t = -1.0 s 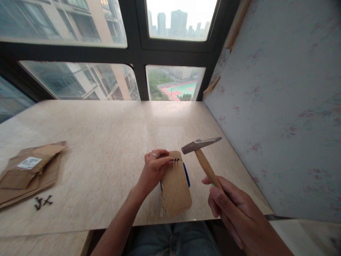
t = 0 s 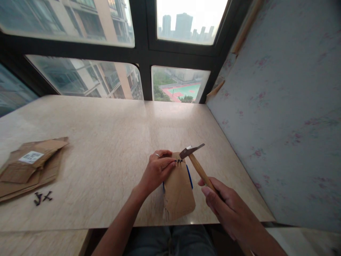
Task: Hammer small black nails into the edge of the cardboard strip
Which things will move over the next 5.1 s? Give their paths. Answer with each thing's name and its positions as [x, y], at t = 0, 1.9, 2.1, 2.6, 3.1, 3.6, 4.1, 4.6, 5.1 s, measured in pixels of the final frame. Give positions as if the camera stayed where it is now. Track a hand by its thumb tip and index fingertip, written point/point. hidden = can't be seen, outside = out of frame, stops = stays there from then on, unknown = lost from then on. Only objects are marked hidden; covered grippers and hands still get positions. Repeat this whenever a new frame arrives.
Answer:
wooden-handled hammer: [198, 168] hidden hidden hidden [214, 179] [216, 180] [213, 178] [214, 179] [212, 172]
small black nail: hidden hidden hidden [32, 204] [125, 175] [173, 161] stops
left hand: [173, 163]/[176, 162] [27, 211]/[38, 206] [25, 210]/[28, 213] [33, 205]/[40, 193] [128, 175]/[130, 172] [171, 161]/[172, 160] [171, 162]/[174, 161] [169, 162]/[173, 162] [168, 163]/[174, 162]

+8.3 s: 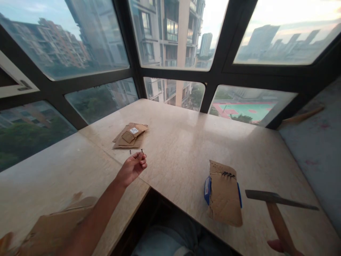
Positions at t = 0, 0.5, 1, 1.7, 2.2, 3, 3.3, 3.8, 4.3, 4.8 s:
wooden-handled hammer: hidden hidden [278, 227] [269, 218] [266, 206] [251, 189] [250, 187] [252, 186] [256, 188] [255, 191]
small black nail: [142, 152] [175, 151] [217, 165] [221, 169] stops
left hand: [144, 155]/[143, 156] [176, 156]/[176, 154] [218, 168]/[216, 168] [220, 170]/[221, 169] [222, 171]/[222, 170] [218, 170]/[223, 171] [219, 171]/[223, 171] [218, 171]/[220, 172] [223, 172]/[224, 172] [221, 171]/[224, 173]

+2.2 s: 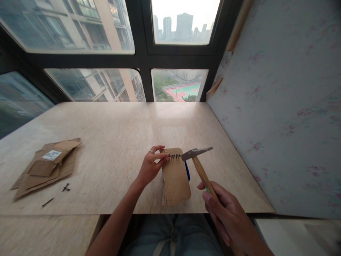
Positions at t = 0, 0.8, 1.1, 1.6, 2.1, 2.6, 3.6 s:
wooden-handled hammer: [201, 173] [189, 166] [188, 164] [190, 161] [193, 162] [194, 164] [195, 165]
right hand: [204, 189]/[197, 188] [188, 180]/[184, 182] [188, 176]/[186, 181] [188, 172]/[187, 175] [191, 170]/[189, 173] [192, 172]/[189, 175] [192, 174]/[190, 176]

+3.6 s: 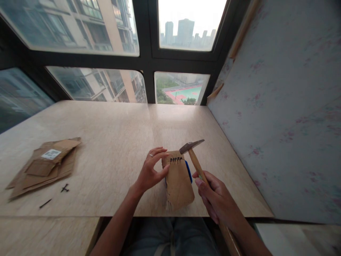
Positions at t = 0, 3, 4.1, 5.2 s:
wooden-handled hammer: [198, 168] [211, 186] [201, 177] [201, 177]
small black nail: [45, 203] [105, 193] [169, 157] [170, 158]
left hand: [167, 164]/[169, 156] [115, 190]/[113, 186] [169, 160]/[168, 157] [168, 161]/[170, 159]
right hand: [196, 177]/[193, 179] [211, 210]/[204, 201] [201, 191]/[197, 191] [201, 189]/[196, 191]

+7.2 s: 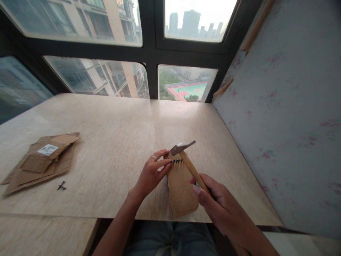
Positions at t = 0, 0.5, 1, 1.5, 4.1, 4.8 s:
wooden-handled hammer: [192, 170] [193, 171] [197, 167] [199, 168] hidden hidden
left hand: [169, 164]/[173, 163] [173, 165]/[174, 160] [175, 164]/[176, 163] [176, 164]/[177, 160] [55, 203]/[56, 200] [56, 192]/[59, 193]
right hand: [194, 186]/[189, 187] [195, 187]/[190, 189] [195, 179]/[191, 179] [196, 178]/[193, 177] unknown

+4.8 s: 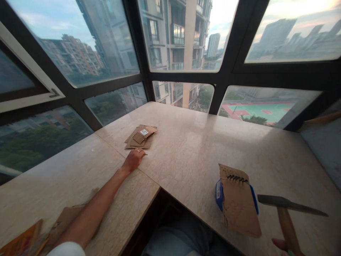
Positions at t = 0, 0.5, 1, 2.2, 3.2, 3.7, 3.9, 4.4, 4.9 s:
wooden-handled hammer: hidden hidden hidden [291, 224] [276, 198] [260, 192] [257, 193] [264, 200] [280, 216]
small black nail: [145, 154] [164, 151] [212, 163] [227, 172] [228, 173] stops
left hand: [145, 155]/[146, 156] [164, 155]/[164, 152] [213, 163]/[210, 163] [224, 170]/[228, 173] [224, 172]/[229, 173] [225, 174]/[230, 175] [225, 174]/[229, 175] [227, 175]/[230, 173] [228, 175]/[231, 174]

